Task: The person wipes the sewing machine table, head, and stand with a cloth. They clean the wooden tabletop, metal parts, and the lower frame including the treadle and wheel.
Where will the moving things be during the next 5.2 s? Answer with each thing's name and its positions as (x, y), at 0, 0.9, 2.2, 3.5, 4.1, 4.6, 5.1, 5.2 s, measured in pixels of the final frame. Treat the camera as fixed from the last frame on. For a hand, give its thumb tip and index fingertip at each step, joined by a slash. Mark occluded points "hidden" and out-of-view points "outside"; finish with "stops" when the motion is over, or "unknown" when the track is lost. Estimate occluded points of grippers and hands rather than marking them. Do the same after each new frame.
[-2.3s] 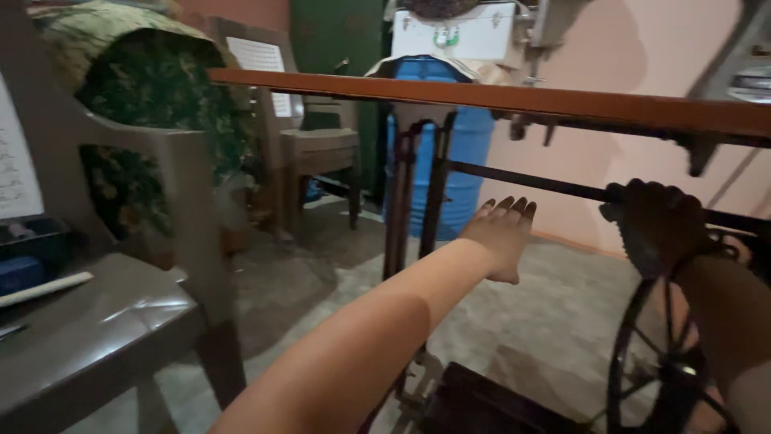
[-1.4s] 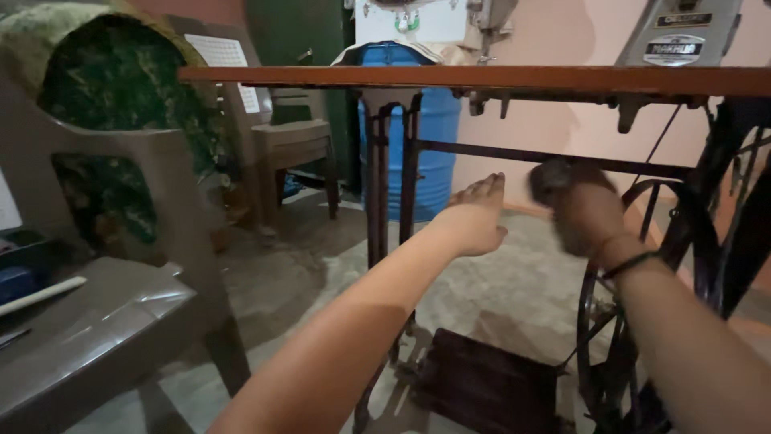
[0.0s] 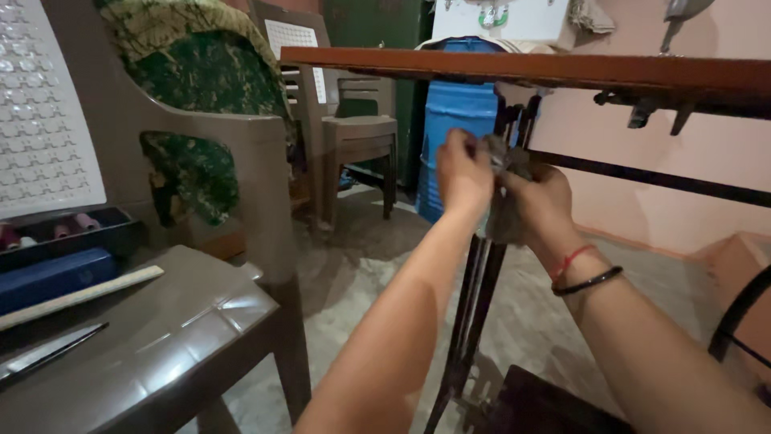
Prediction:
grey cleaning cloth: (504, 187) (522, 117) (504, 199) (497, 202) (486, 272) (457, 258) (456, 280) (455, 286)
left hand: (482, 141)/(472, 143) (505, 124)/(501, 98) (483, 203)/(491, 203) (475, 197)/(486, 203) (466, 266)/(458, 253) (479, 276)/(470, 268) (485, 292)/(466, 291) (486, 297)/(465, 296)
right hand: (502, 172)/(510, 162) (502, 130)/(536, 105) (476, 211)/(496, 210) (506, 199)/(486, 208) (493, 266)/(481, 275) (503, 230)/(479, 233) (507, 245)/(482, 250) (506, 252)/(482, 257)

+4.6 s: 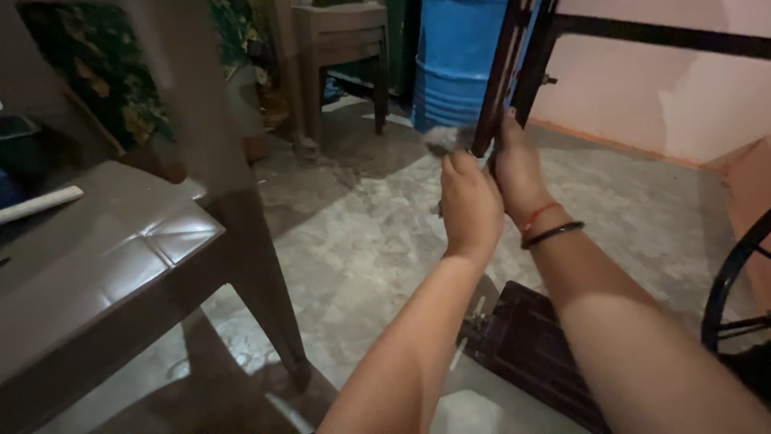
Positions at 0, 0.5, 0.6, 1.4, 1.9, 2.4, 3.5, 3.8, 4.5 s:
grey cleaning cloth: (455, 147) (454, 175) (452, 183) (444, 235) (439, 262) (437, 281) (454, 328) (448, 318) (451, 327)
left hand: (482, 167)/(471, 157) (488, 188)/(466, 187) (488, 193)/(464, 193) (473, 246)/(453, 240) (467, 280)/(450, 274) (456, 304)/(443, 293) (440, 341)/(432, 316) (440, 333)/(432, 308) (437, 342)/(433, 330)
right hand: (514, 110)/(484, 116) (518, 129)/(487, 139) (516, 139)/(487, 148) (501, 199)/(474, 211) (489, 233)/(467, 246) (484, 254)/(466, 265) (458, 326)/(456, 321) (444, 312)/(445, 297) (448, 328)/(446, 321)

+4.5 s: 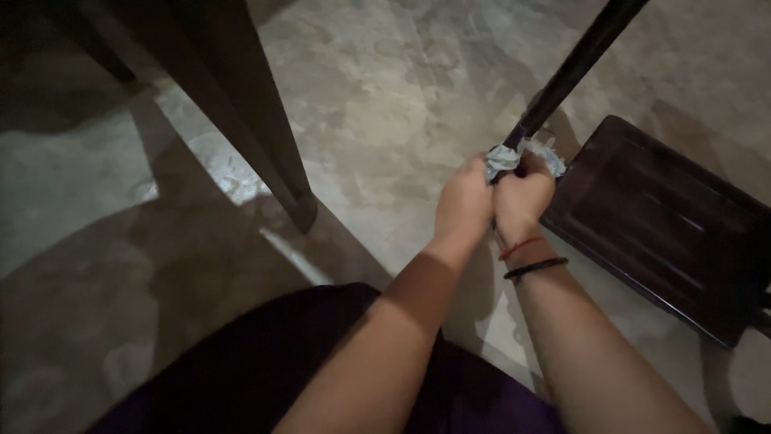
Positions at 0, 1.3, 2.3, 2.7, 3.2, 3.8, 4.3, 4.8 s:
grey cleaning cloth: (513, 159) (488, 180) (486, 211) (630, 138) outside outside outside hidden
left hand: (493, 175)/(487, 160) (471, 162)/(492, 181) (463, 208)/(465, 205) (604, 124)/(605, 102) outside unknown
right hand: (507, 160)/(506, 151) (475, 195)/(476, 180) (472, 228)/(469, 225) (664, 155)/(630, 133) outside unknown

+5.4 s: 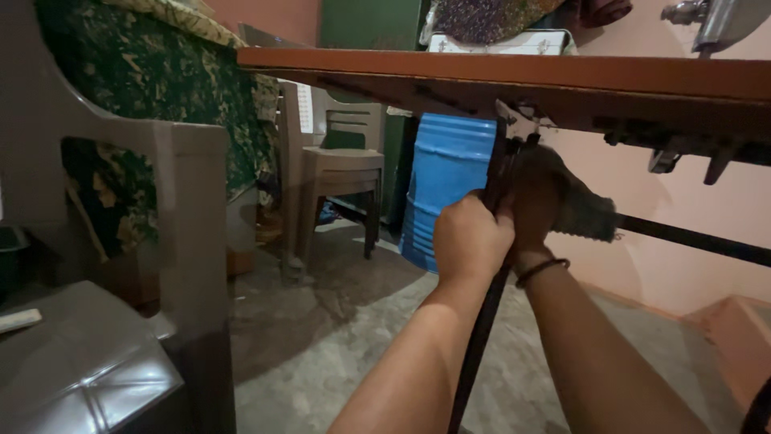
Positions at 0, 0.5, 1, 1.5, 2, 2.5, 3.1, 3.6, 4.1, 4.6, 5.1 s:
grey cleaning cloth: (566, 199) (547, 230) (537, 257) (522, 244) (514, 252) (520, 264) (520, 268) (529, 279) (532, 283) (528, 269) (534, 317)
left hand: (509, 201)/(488, 212) (507, 200)/(487, 204) (505, 200)/(487, 206) (505, 201)/(491, 205) (503, 209)/(487, 213) (498, 236)/(479, 244) (482, 311)/(470, 313) stops
right hand: (506, 187)/(513, 172) (476, 223)/(494, 211) (492, 237)/(500, 244) (485, 246)/(501, 245) (500, 254)/(503, 244) (482, 271)/(500, 264) (477, 286)/(496, 302) (516, 290)/(523, 292) (510, 284)/(522, 278) (501, 278)/(515, 271) (540, 295)/(533, 297)

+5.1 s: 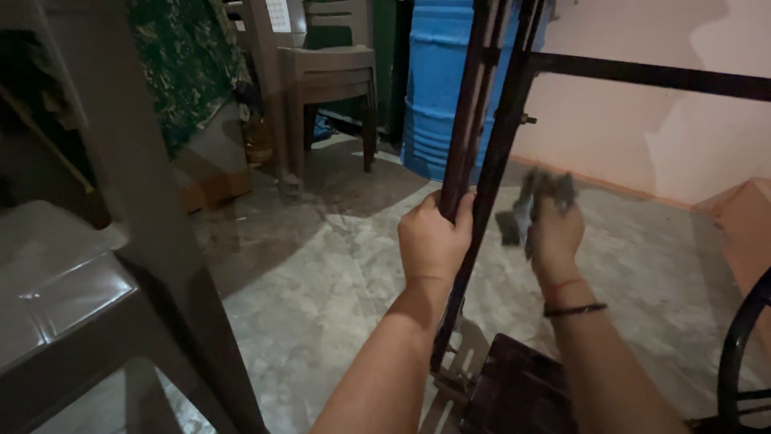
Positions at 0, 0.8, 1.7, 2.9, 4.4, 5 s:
grey cleaning cloth: (534, 205) (501, 212) (481, 260) (465, 325) outside (473, 400)
left hand: (472, 192)/(457, 203) (476, 198)/(460, 207) (441, 325)/(430, 328) (445, 329)/(432, 328) outside/(461, 426) outside/(463, 426)
right hand: (541, 179)/(533, 183) (463, 200)/(473, 210) (455, 267)/(463, 268) (439, 324)/(441, 327) outside/(557, 416) (482, 404)/(517, 374)

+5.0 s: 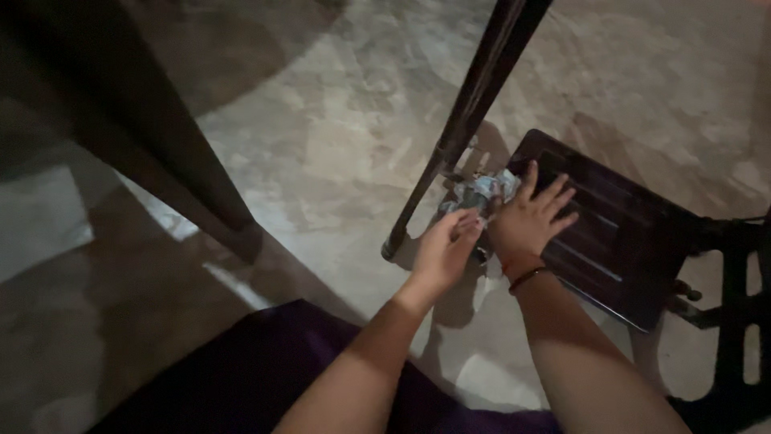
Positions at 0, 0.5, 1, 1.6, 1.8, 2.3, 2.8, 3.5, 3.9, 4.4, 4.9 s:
grey cleaning cloth: (484, 193) (553, 248) (532, 177) (571, 183) (623, 210) (660, 251) (596, 252) (514, 201) (576, 251) (638, 304) (684, 376)
left hand: (476, 228)/(473, 214) (491, 236)/(486, 221) (505, 218)/(504, 206) (545, 246)/(543, 227) (555, 267)/(550, 243) (546, 278)/(552, 248) (537, 243)/(541, 217) (504, 223)/(506, 198) (532, 263)/(530, 239) (572, 330)/(571, 302) (689, 429)/(678, 365)
right hand: (494, 196)/(539, 167) (589, 226)/(603, 232) (500, 190)/(529, 161) (543, 187)/(569, 159) (599, 204)/(637, 178) (634, 247)/(681, 233) (552, 259)/(594, 237) (486, 243)/(500, 204) (547, 280)/(565, 240) (614, 336)/(651, 301) (708, 388)/(713, 359)

